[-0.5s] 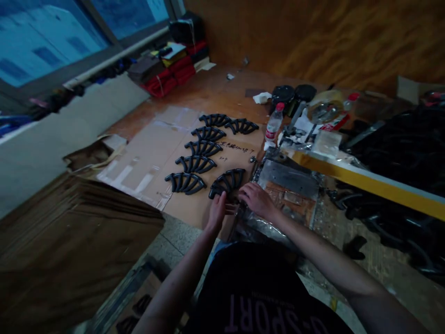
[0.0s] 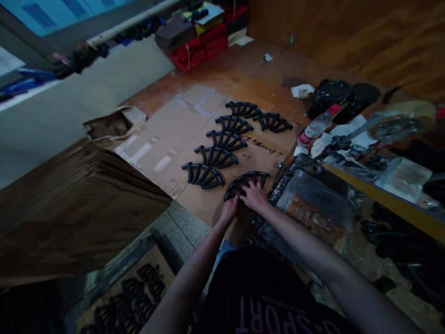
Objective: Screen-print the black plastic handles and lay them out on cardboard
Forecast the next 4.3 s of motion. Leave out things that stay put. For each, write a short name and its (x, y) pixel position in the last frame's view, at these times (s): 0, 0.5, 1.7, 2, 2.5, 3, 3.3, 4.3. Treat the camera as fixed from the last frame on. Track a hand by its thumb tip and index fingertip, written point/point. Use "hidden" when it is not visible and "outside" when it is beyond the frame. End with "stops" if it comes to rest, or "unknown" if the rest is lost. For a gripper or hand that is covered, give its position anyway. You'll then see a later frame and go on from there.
aluminium screen-printing frame with green mesh: (400, 197) (400, 197) (400, 197) (400, 197) (374, 206) (322, 232) (314, 225) (350, 244)
small ink squeegee: (406, 177) (406, 177) (406, 177) (406, 177) (406, 177) (406, 177) (339, 216) (395, 192)
roll of clear packing tape: (403, 122) (403, 122) (403, 122) (403, 122) (420, 126) (440, 118) outside (441, 117)
black plastic handle: (263, 178) (280, 146) (284, 143) stops
black plastic handle: (255, 177) (271, 144) (281, 141) stops
black plastic handle: (248, 179) (261, 144) (277, 140) stops
black plastic handle: (240, 183) (251, 146) (270, 139) stops
black plastic handle: (232, 191) (241, 152) (260, 138) stops
black plastic handle: (382, 286) hidden hidden (361, 272) (292, 209) hidden hidden hidden
left hand: (238, 195)/(242, 205) (250, 160)/(251, 167) (260, 177)/(258, 175) (278, 189)/(271, 184) (389, 179)/(368, 169) (307, 224)/(303, 212) (291, 220)/(288, 202) (322, 207)/(318, 206)
right hand: (241, 196)/(243, 190) (254, 157)/(256, 157) unknown

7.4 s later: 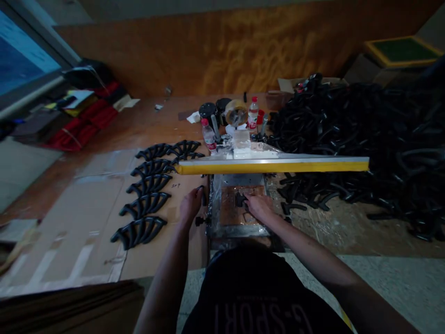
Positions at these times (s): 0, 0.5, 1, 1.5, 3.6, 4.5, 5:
aluminium screen-printing frame with green mesh: (263, 161) (263, 163) (250, 197) (250, 197) (272, 160) (252, 200) (250, 197)
small ink squeegee: (241, 141) (241, 141) (241, 172) (242, 203) (239, 141) (239, 141) (237, 198)
black plastic handle: (241, 199) (236, 201) hidden hidden (190, 202) stops
left hand: (202, 190)/(201, 197) (191, 159)/(212, 165) (221, 207)/(217, 196) (222, 207)/(219, 198) (200, 165)/(205, 176) (216, 198)/(216, 190) (221, 205)/(216, 194)
right hand: (245, 202)/(244, 197) (238, 211)/(234, 200) (249, 177)/(248, 165) (254, 208)/(248, 209) (255, 194)/(249, 190) (279, 180)/(279, 178) (247, 200)/(244, 201)

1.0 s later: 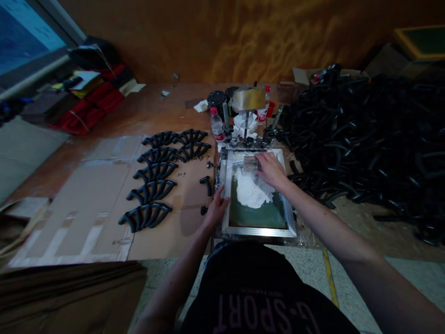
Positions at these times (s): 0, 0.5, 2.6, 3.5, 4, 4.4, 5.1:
aluminium screen-printing frame with green mesh: (258, 190) (257, 190) (285, 154) (260, 193) (257, 190) (257, 192) (285, 155)
small ink squeegee: (251, 164) (252, 195) (252, 131) (252, 131) (246, 190) (247, 199) (252, 131)
left hand: (228, 199)/(223, 187) (228, 198)/(225, 189) (210, 154)/(215, 165) (224, 188)/(224, 181) (227, 196)/(222, 185) (228, 195)/(224, 186) (209, 147)/(220, 145)
right hand: (259, 170)/(258, 157) (261, 201)/(255, 202) (263, 187)/(258, 182) (289, 175)/(288, 173) (255, 193)/(251, 193) (256, 201)/(251, 201) (266, 181)/(270, 182)

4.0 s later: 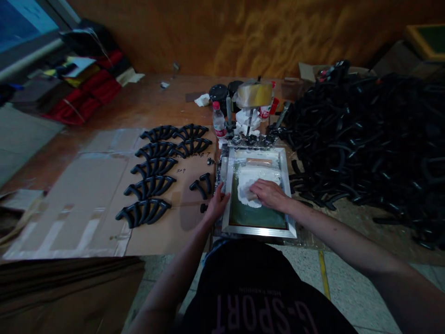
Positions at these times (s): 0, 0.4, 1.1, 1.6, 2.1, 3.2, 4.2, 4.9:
aluminium screen-printing frame with green mesh: (258, 189) (258, 191) (290, 155) (291, 157) (291, 157) (286, 161) (259, 192) (292, 146)
small ink squeegee: (248, 190) (249, 199) (256, 129) (256, 129) (256, 129) (256, 129) (247, 198) (257, 127)
black plastic handle: hidden hidden (253, 190) (253, 190) (226, 184) (193, 191) stops
left hand: (228, 194)/(223, 183) (229, 194)/(224, 184) (212, 145)/(223, 143) (251, 195)/(255, 199) (229, 186)/(233, 189) (208, 149)/(225, 151) (228, 194)/(226, 187) (209, 144)/(222, 143)
right hand: (257, 193)/(253, 193) (257, 201)/(252, 201) (267, 180)/(272, 181) (258, 192)/(260, 190) (257, 189)/(249, 191) (271, 183)/(268, 179) (258, 199)/(252, 199) (272, 179)/(274, 180)

